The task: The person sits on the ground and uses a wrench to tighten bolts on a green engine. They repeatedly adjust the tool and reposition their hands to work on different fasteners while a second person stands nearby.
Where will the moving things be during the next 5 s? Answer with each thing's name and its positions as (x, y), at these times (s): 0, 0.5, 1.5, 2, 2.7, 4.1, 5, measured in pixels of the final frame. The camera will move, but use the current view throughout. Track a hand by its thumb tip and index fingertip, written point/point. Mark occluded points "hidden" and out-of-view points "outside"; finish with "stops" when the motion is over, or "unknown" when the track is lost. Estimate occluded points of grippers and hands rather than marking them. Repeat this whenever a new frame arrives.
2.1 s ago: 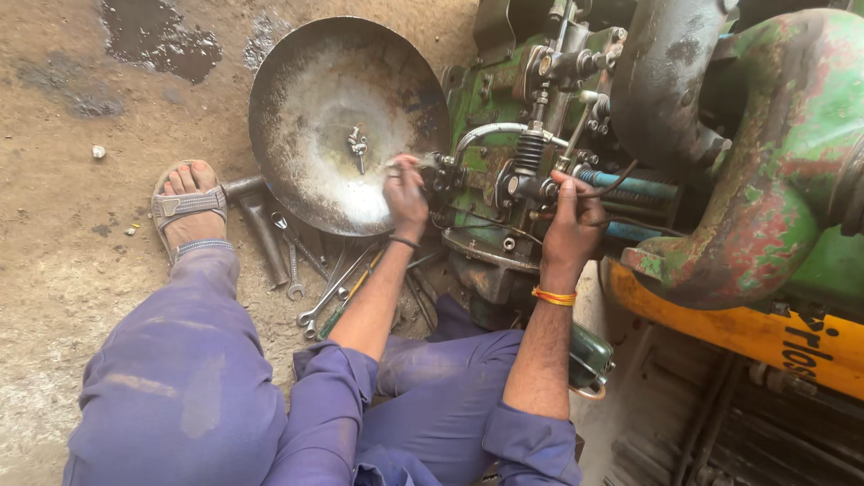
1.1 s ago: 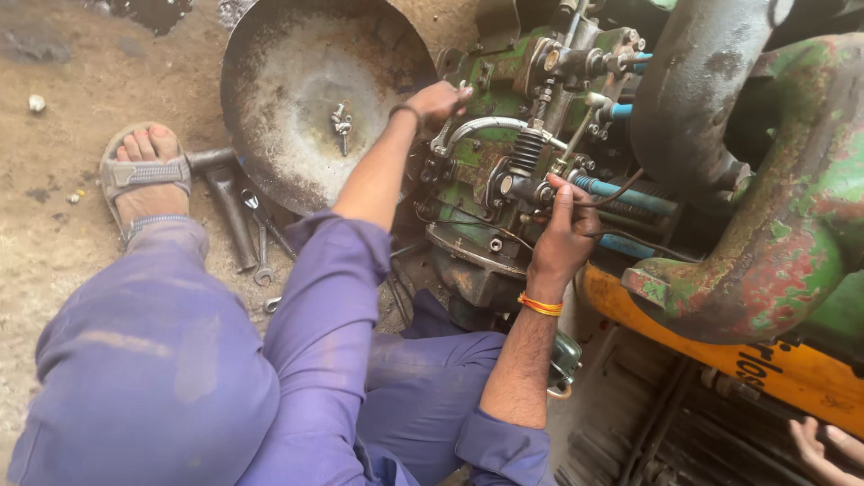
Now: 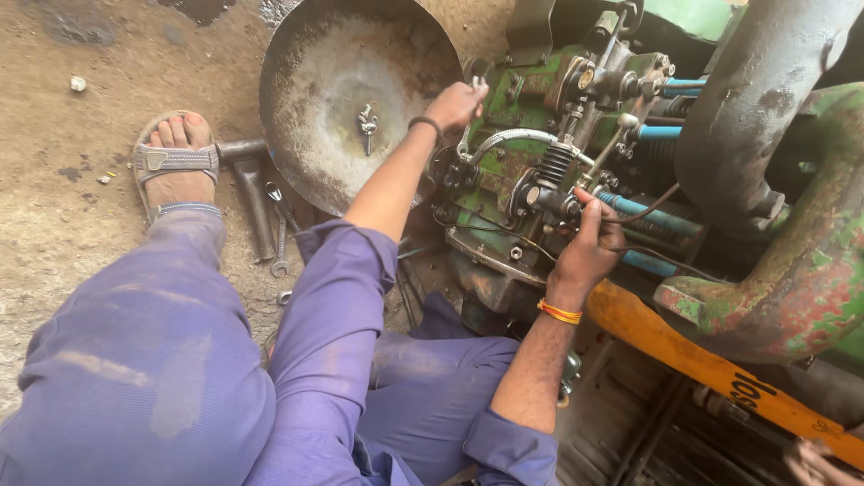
silver open-ended wrench: (471, 116) (476, 125) (457, 113) (484, 129) (482, 129) (437, 121) (441, 173)
left hand: (498, 75)/(485, 109) (506, 92)/(490, 123) (482, 61)/(475, 102) (517, 100)/(496, 129) (504, 106)/(489, 134) (444, 104)/(447, 122) (461, 174)/(455, 160)
right hand: (597, 203)/(583, 194) (595, 204)/(584, 195) (596, 203)/(583, 195) (595, 204)/(583, 198) (596, 207)/(584, 200) (591, 190)/(572, 185) (575, 171)/(574, 165)

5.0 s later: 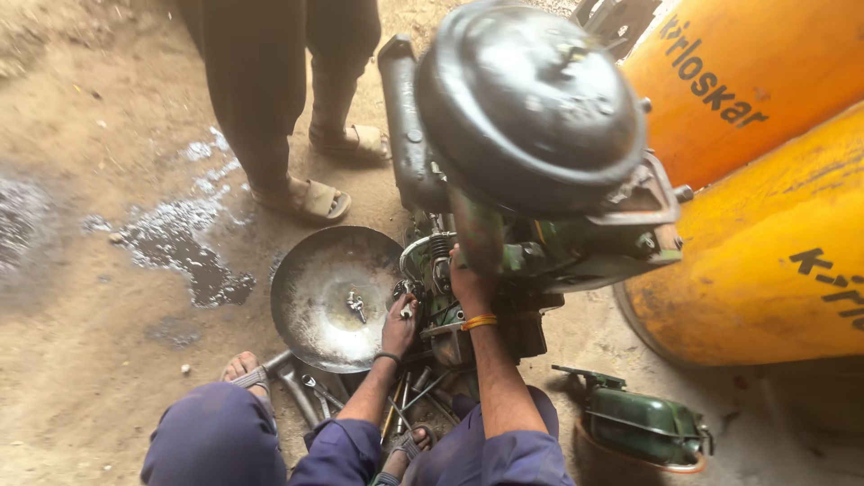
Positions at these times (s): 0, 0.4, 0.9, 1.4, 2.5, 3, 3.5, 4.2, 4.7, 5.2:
silver open-ended wrench: (408, 305) (374, 313) (338, 182) (280, 217) (277, 248) (311, 243) (303, 246) (286, 245) stops
left hand: (418, 297)/(414, 293) (382, 298)/(388, 300) (342, 186)/(334, 188) (281, 228)/(273, 229) (292, 250)/(274, 261) (320, 250)/(305, 259) (318, 252)/(308, 257) (296, 252)/(283, 261) stops
right hand: (457, 246)/(460, 243) (445, 248)/(449, 246) (455, 247)/(459, 240) (450, 259)/(447, 261) (461, 285)/(472, 256) (459, 255)/(448, 264) (458, 260)/(445, 269) (509, 255)/(453, 261) (507, 259)/(457, 260) (509, 256)/(457, 250)

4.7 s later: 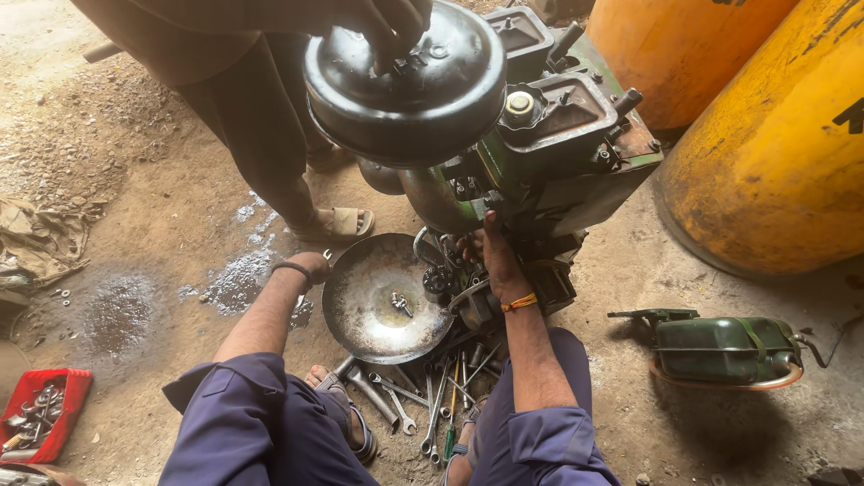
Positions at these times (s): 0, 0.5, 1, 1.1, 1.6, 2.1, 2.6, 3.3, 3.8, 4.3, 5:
silver open-ended wrench: (320, 266) (321, 266) (320, 271) (320, 271) (323, 268) (330, 253) (320, 276) (324, 272) (323, 276) (322, 276) (341, 257)
left hand: (327, 271)/(319, 283) (329, 272)/(322, 282) (329, 278)/(322, 281) (328, 276)/(322, 279) (329, 275)/(324, 283) (342, 260)/(338, 269) (336, 272)/(325, 286) (340, 273)/(328, 287) (341, 273)/(329, 286) (335, 273)/(325, 285) (351, 269)/(347, 272)
right hand: (496, 217)/(459, 234) (496, 214)/(454, 224) (488, 204)/(462, 228) (488, 206)/(461, 229) (485, 211)/(454, 221) (506, 223)/(492, 216) (497, 232)/(492, 227) (489, 233)/(485, 234) (492, 234)/(487, 234) (493, 232)/(486, 232) (502, 229)/(501, 236)

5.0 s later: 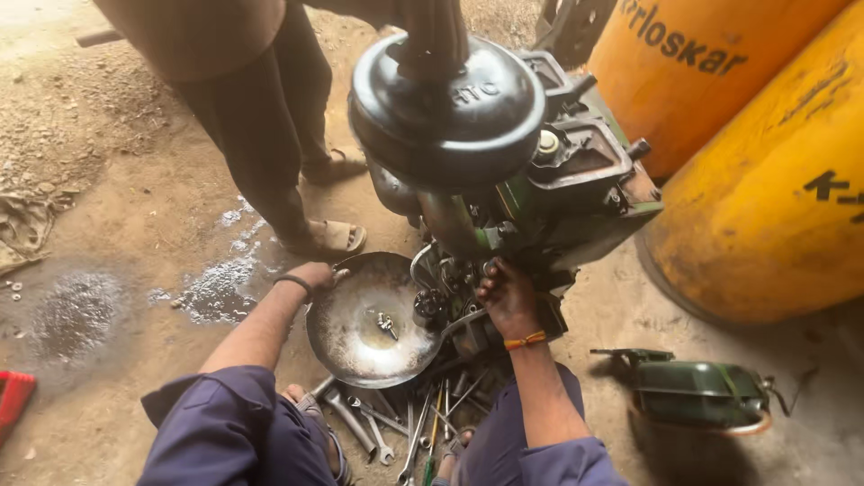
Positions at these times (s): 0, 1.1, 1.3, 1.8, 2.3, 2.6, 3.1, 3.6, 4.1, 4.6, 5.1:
silver open-ended wrench: (332, 274) (342, 282) (339, 286) (339, 288) (341, 286) (365, 279) (404, 268) (407, 281) (370, 275) (391, 257) (372, 276)
left hand: (342, 287)/(336, 289) (357, 290)/(340, 294) (353, 295)/(333, 302) (354, 296)/(332, 303) (355, 298)/(337, 294) (374, 295)/(367, 286) (399, 274)/(400, 276) (411, 280)/(401, 279) (366, 272)/(365, 275) (387, 255)/(388, 258) (366, 272)/(364, 274)
right hand: (501, 260)/(499, 267) (468, 276)/(476, 271) (459, 280)/(468, 270) (464, 278)/(472, 266) (481, 267)/(480, 262) (458, 270)/(458, 266) (465, 273)/(473, 277) (461, 277)/(470, 274) (453, 280)/(464, 267) (456, 280)/(465, 268) (469, 283)/(485, 267)

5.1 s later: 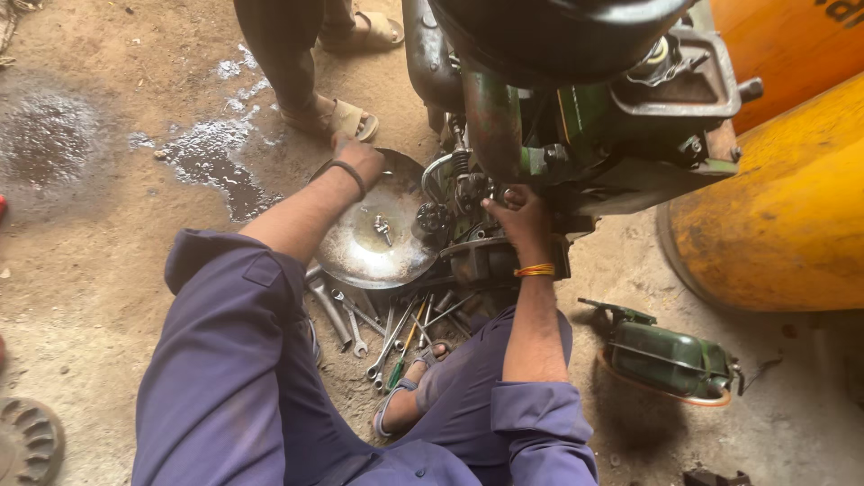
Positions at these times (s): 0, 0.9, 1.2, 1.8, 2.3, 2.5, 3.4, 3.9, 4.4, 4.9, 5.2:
silver open-ended wrench: (381, 171) (405, 216) (412, 228) (411, 212) (398, 215) (384, 238) (401, 190) (424, 206) (425, 219) (427, 217) (446, 230)
left hand: (375, 165)/(372, 167) (408, 185)/(407, 184) (411, 225)/(408, 228) (418, 202)/(411, 210) (416, 208)/(400, 225) (404, 234)/(387, 251) (403, 191)/(399, 191) (418, 204)/(418, 202) (416, 211)/(418, 211) (430, 213)/(423, 218) (457, 236)/(457, 244)
right hand: (485, 203)/(506, 191) (533, 183)/(535, 193) (536, 185)/(533, 195) (528, 201)/(538, 204) (527, 195)/(532, 190) (623, 270)/(590, 215) (522, 204)/(532, 197) (518, 211)/(528, 208) (528, 200)/(542, 213) (530, 202)/(548, 202) (533, 204)/(554, 205)

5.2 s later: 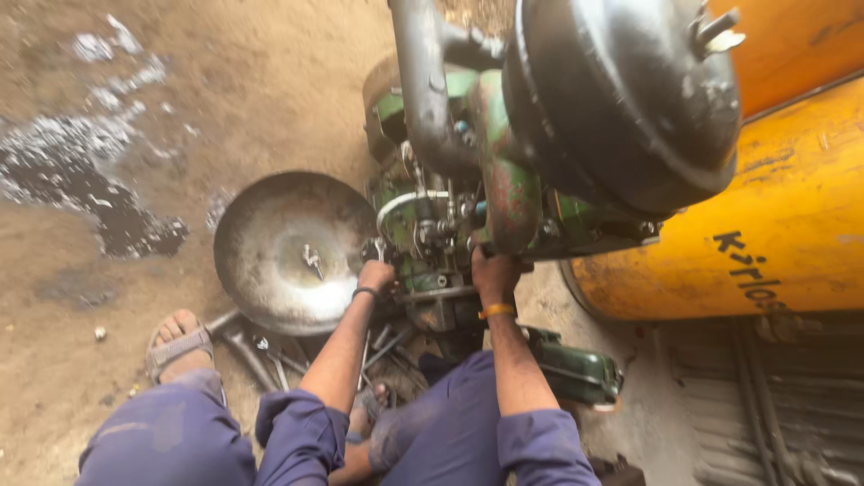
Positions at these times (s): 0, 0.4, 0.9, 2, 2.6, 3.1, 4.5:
silver open-ended wrench: (381, 259) (393, 271) (357, 245) (351, 237) (359, 256) hidden (363, 232)
left hand: (392, 266)/(391, 274) (392, 283)/(387, 278) (360, 241)/(349, 240) (346, 220)/(338, 223) (372, 262)/(363, 270) (437, 331)/(434, 327) (348, 229)/(348, 225)
right hand: (476, 241)/(494, 243) (477, 235)/(492, 246) (483, 237)/(491, 243) (473, 237)/(494, 234) (462, 243)/(477, 257) (457, 235)/(472, 242) (476, 235)/(492, 242)

